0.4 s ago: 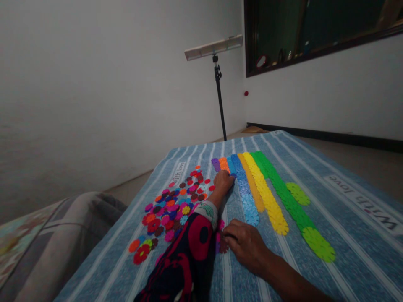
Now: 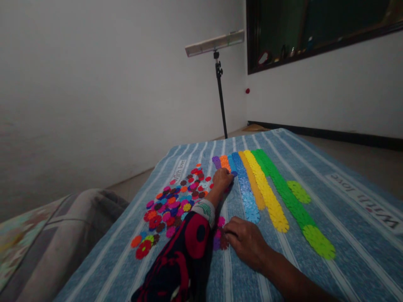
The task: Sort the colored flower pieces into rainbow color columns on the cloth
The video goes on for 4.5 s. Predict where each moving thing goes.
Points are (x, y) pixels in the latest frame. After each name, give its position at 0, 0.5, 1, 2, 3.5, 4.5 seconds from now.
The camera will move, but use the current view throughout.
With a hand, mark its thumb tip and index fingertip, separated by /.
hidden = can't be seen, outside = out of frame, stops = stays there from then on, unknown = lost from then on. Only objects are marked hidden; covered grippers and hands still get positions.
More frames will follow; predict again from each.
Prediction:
left hand: (231, 175)/(229, 175) (208, 188)/(211, 190) (212, 195)/(214, 196) (218, 195)/(218, 191) (231, 174)/(233, 172) (220, 197)/(222, 193)

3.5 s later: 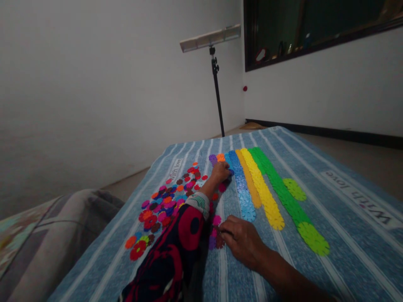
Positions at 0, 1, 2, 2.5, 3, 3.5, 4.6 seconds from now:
purple flower piece: hidden (216, 190) (216, 185) (199, 182) hidden hidden hidden
left hand: (228, 173)/(230, 171) (216, 197)/(218, 192) (218, 186)/(216, 185) (204, 186)/(199, 189) (207, 201)/(210, 194) (206, 199)/(201, 198) unknown

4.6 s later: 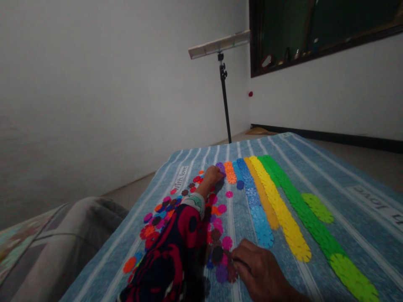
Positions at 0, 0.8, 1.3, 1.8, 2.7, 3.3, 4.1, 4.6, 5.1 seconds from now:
purple flower piece: (222, 273) (222, 273) (222, 273) (222, 273) (222, 273) (222, 273) (227, 281) (220, 257) (222, 179)

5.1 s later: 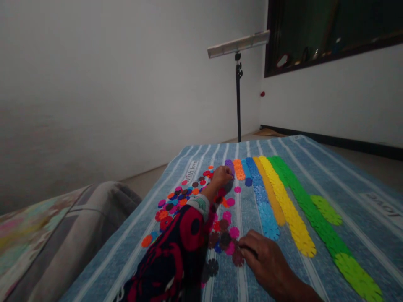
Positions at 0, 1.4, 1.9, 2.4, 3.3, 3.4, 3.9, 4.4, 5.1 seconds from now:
left hand: (230, 178)/(231, 177) (225, 178)/(225, 173) (195, 206)/(196, 209) (193, 227)/(193, 234) (196, 230)/(195, 237) stops

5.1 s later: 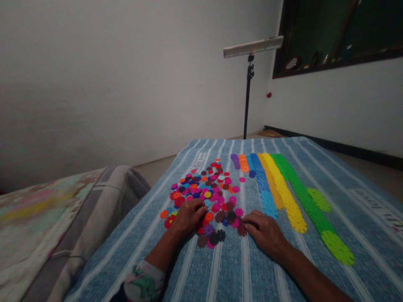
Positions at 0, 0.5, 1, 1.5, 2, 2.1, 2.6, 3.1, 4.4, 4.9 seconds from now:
orange flower piece: hidden hidden (207, 206) (246, 168) (246, 166) stops
left hand: (206, 208)/(204, 214) (205, 208)/(204, 214) (210, 205)/(210, 209) (248, 179)/(249, 175) (248, 178)/(250, 175) (245, 179)/(248, 173) (217, 192)/(221, 188) (212, 195)/(213, 192) (226, 223)/(228, 220) (206, 203)/(209, 208)
right hand: (247, 225)/(242, 229) (247, 225)/(242, 229) (247, 224)/(242, 229) (246, 223)/(240, 231) (245, 223)/(240, 230) (245, 223)/(240, 231) (246, 224)/(241, 230) (244, 218)/(238, 221) (247, 227)/(243, 233) (247, 228)/(243, 233)

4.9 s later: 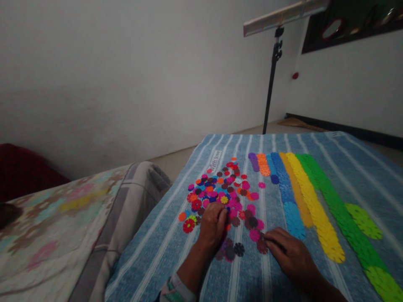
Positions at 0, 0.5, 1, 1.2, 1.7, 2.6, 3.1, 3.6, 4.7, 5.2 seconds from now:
dark blue flower piece: (275, 179) (275, 179) (275, 179) (275, 179) (275, 179) (275, 179) (273, 175) hidden hidden (260, 195)
left hand: (224, 209)/(226, 214) (204, 202)/(205, 209) (211, 199)/(212, 201) (216, 192)/(215, 194) (234, 190)/(233, 192) (272, 187)/(275, 184) (275, 189)/(276, 178) (277, 190)/(278, 181) (267, 198)/(266, 198) (221, 188)/(221, 190)

